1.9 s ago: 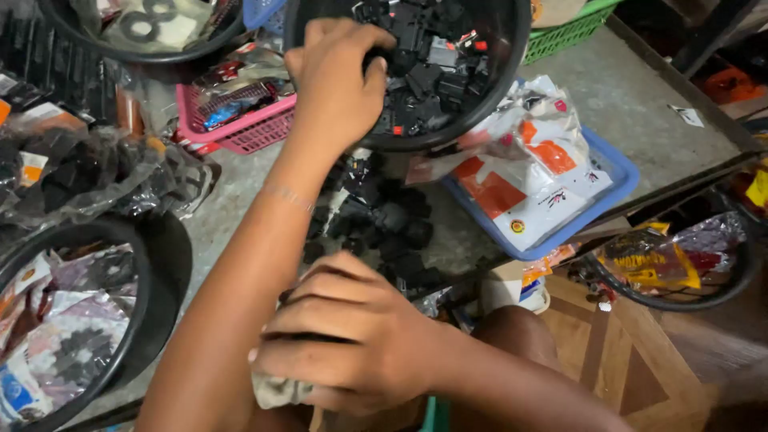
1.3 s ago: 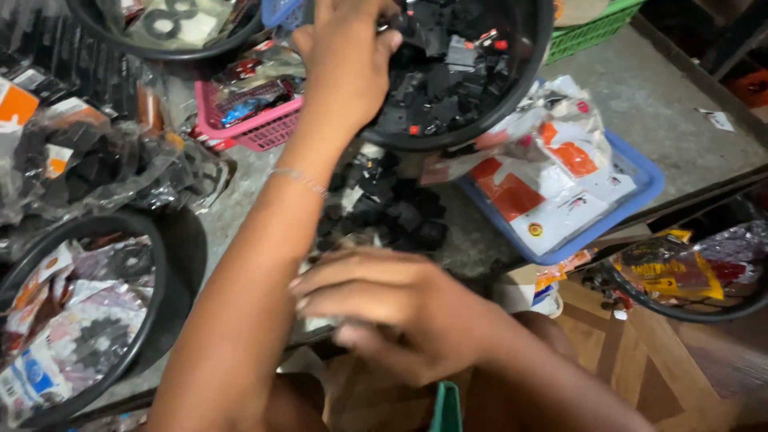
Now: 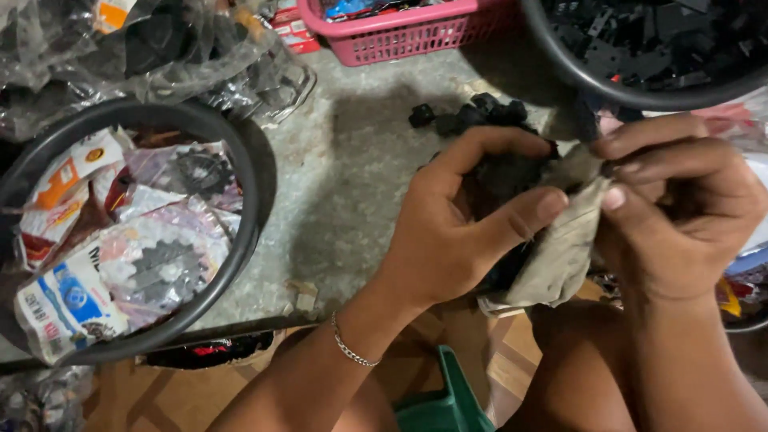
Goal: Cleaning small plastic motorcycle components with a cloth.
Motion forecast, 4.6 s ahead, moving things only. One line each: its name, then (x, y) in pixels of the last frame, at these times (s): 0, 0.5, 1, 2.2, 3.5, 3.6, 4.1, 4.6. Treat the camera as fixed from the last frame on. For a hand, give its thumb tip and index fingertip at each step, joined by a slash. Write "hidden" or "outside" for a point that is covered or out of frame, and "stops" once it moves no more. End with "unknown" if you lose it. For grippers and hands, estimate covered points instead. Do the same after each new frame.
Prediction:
beige cleaning cloth: (562, 246) (578, 239) (590, 236) (571, 274) (543, 268) (523, 269) (600, 225) (618, 232)
black plastic component: (510, 182) (514, 200) (541, 218) (582, 219) (556, 194) (537, 187) (542, 189) (558, 190)
left hand: (554, 212)/(545, 153) (561, 235)/(552, 168) (553, 253)/(554, 187) (588, 277)/(605, 181) (544, 198)/(558, 153) (530, 219)/(554, 149) (518, 214)/(553, 153) (545, 205)/(564, 153)
right hand: (605, 194)/(646, 181) (634, 192)/(674, 173) (647, 209)/(668, 196) (623, 204)/(644, 189) (570, 239)/(592, 172) (553, 250)/(592, 175) (659, 214)/(691, 185) (696, 206)/(718, 192)

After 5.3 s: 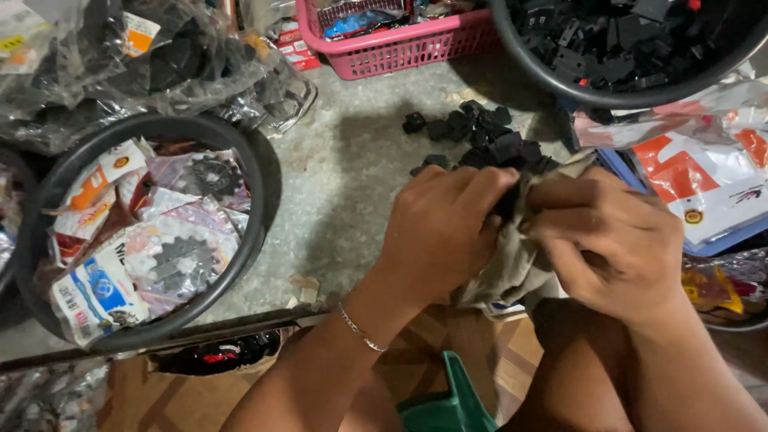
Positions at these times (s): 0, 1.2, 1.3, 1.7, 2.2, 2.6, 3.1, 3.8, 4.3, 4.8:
beige cleaning cloth: (514, 258) (566, 230) (554, 227) (539, 202) (514, 237) (528, 236) (576, 228) (533, 281) (581, 302) (589, 244)
black plastic component: (509, 202) (514, 187) (510, 184) (515, 185) (503, 212) (520, 200) (524, 212) (499, 197) (648, 290) hidden
left hand: (496, 212)/(510, 176) (513, 202)/(513, 148) (521, 208)/(513, 148) (519, 209)/(510, 160) (514, 210)/(529, 148) (512, 207)/(529, 153) (526, 231)/(540, 178) (496, 226)/(515, 155) (433, 182)/(442, 145) (429, 208)/(443, 153)
right hand: (538, 227)/(537, 229) (598, 225)/(640, 226) (583, 219)/(612, 214) (530, 236)/(547, 229) (532, 226)/(543, 219) (543, 232)/(555, 236) (625, 197)/(686, 194) (537, 231)/(534, 173) (638, 295)/(625, 266) (641, 131)/(615, 127)

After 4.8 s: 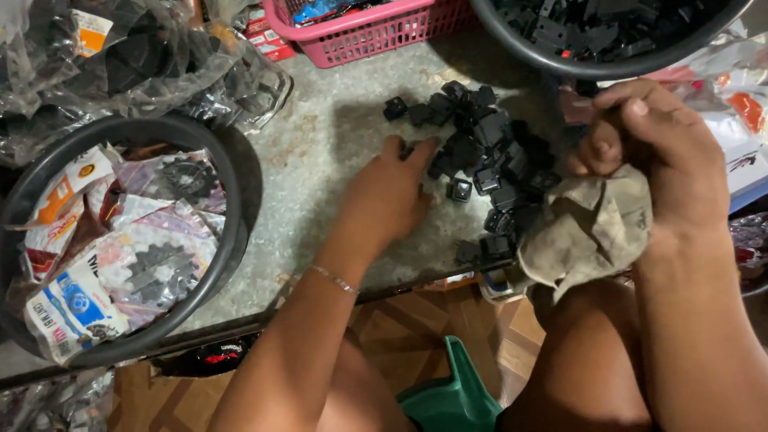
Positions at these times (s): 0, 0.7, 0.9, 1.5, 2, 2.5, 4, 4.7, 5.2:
beige cleaning cloth: (586, 228) (545, 179) (518, 189) (506, 247) (507, 245) (512, 241) (521, 235) (577, 281) (577, 201)
handful of small black plastic switches: (415, 162) (410, 149) (436, 143) (468, 179) (469, 190) (460, 174) (445, 170) (436, 165) (442, 173)
left hand: (420, 199)/(431, 140) (401, 140)/(402, 109) (407, 134)/(411, 115) (484, 186)/(492, 144) (492, 202)/(505, 162) (486, 197)/(470, 162) (463, 174)/(443, 162) (434, 191)/(445, 148) (465, 176)/(463, 161)
right hand: (636, 105)/(608, 102) (611, 150)/(637, 89) (569, 166)/(604, 116) (489, 204)/(486, 116) (521, 172)/(500, 141) (516, 188)/(488, 153) (511, 204)/(499, 167) (606, 273)/(575, 273) (629, 145)/(605, 111)

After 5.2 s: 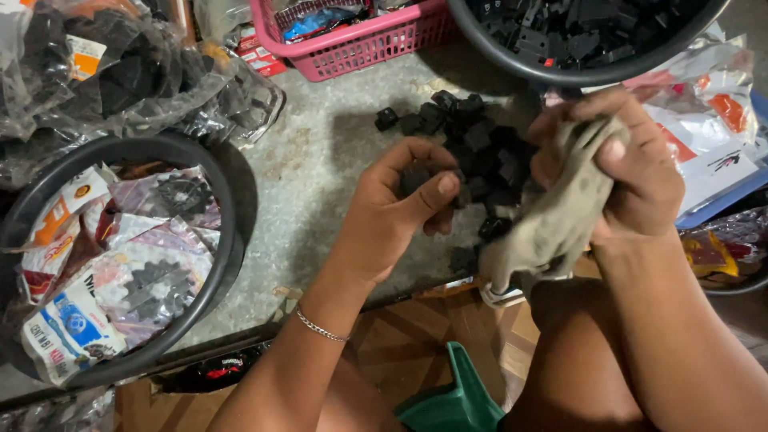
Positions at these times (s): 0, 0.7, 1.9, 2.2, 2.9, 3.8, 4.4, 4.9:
beige cleaning cloth: (562, 204) (534, 209) (503, 244) (503, 245) (509, 247) (505, 247) (509, 245) (504, 239)
handful of small black plastic switches: (426, 182) (428, 194) (452, 195) (452, 206) (469, 213) (477, 209) (484, 203) (473, 180)
left hand: (451, 183)/(450, 169) (468, 198)/(460, 175) (463, 204)/(467, 163) (473, 214)/(477, 155) (478, 219)/(492, 172) (478, 216)/(486, 192) (489, 219)/(489, 174) (468, 198)/(469, 149)
right hand: (608, 149)/(584, 116) (600, 133)/(588, 110) (511, 219)/(498, 162) (499, 218)/(506, 177) (497, 229)/(511, 194) (502, 226)/(516, 185) (508, 219)/(533, 175) (499, 211)/(516, 159)

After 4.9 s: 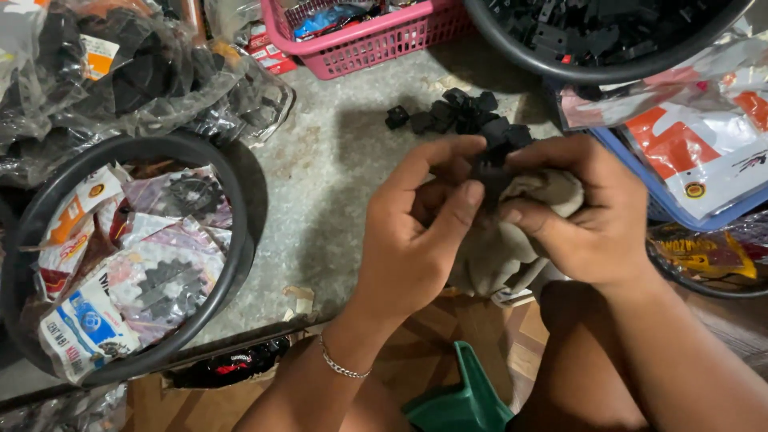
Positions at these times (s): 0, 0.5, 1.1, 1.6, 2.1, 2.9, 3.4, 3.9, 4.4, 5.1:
beige cleaning cloth: (514, 240) (564, 306) (542, 198) (491, 205) (523, 220) (479, 326) (584, 226) (564, 200) (575, 165) (490, 250)
handful of small black plastic switches: (482, 180) (405, 190) (457, 182) (447, 196) (482, 196) (505, 302) hidden hidden hidden hidden
small black plastic switch: hidden (453, 197) (453, 197) (453, 197) (453, 197) (453, 197) (453, 197) (451, 202) (435, 172) hidden
left hand: (479, 198)/(480, 149) (419, 206)/(431, 151) (453, 191)/(433, 159) (452, 201)/(455, 168) (473, 220)/(489, 172) (479, 322)/(489, 289) (426, 200)/(431, 161) (439, 212)/(456, 195) (454, 202)/(467, 155) (483, 224)/(492, 202)
right hand: (508, 212)/(526, 160) (568, 344)/(529, 338) (594, 185)/(566, 126) (486, 226)/(468, 154) (510, 216)/(536, 183) (544, 354)/(537, 346) (643, 150)/(628, 61) (638, 147)/(617, 103) (637, 159)/(658, 106) (497, 228)/(487, 196)

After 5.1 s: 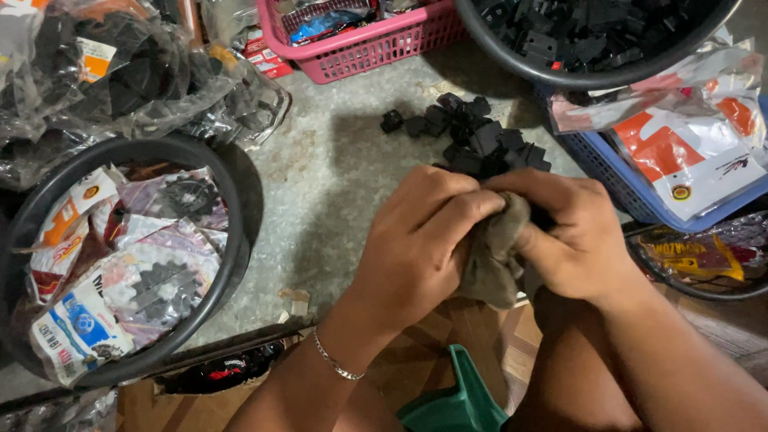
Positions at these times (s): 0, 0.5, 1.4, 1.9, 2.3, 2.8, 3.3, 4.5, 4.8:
beige cleaning cloth: (494, 250) (522, 250) (557, 162) (650, 177) (593, 254) (562, 298) (588, 369) (598, 291) (594, 284)
small black plastic switch: hidden hidden hidden (379, 202) (474, 223) (511, 217) hidden hidden hidden
small black plastic switch: hidden hidden hidden (473, 266) (473, 266) (473, 266) (473, 266) (520, 227) (522, 241)
left hand: (490, 224)/(499, 201) (486, 233)/(507, 198) (415, 207)/(428, 165) (364, 222)/(373, 206) (494, 234)/(492, 184) (511, 235)/(505, 197) (457, 262)/(470, 232) (515, 254)/(527, 210) (534, 273)/(542, 210)
right hand: (502, 228)/(492, 196) (534, 206)/(520, 189) (614, 134)/(625, 116) (720, 174)/(717, 161) (626, 179)/(609, 165) (554, 268)/(536, 244) outside/(739, 378) (530, 260)/(522, 197) (538, 250)/(536, 209)

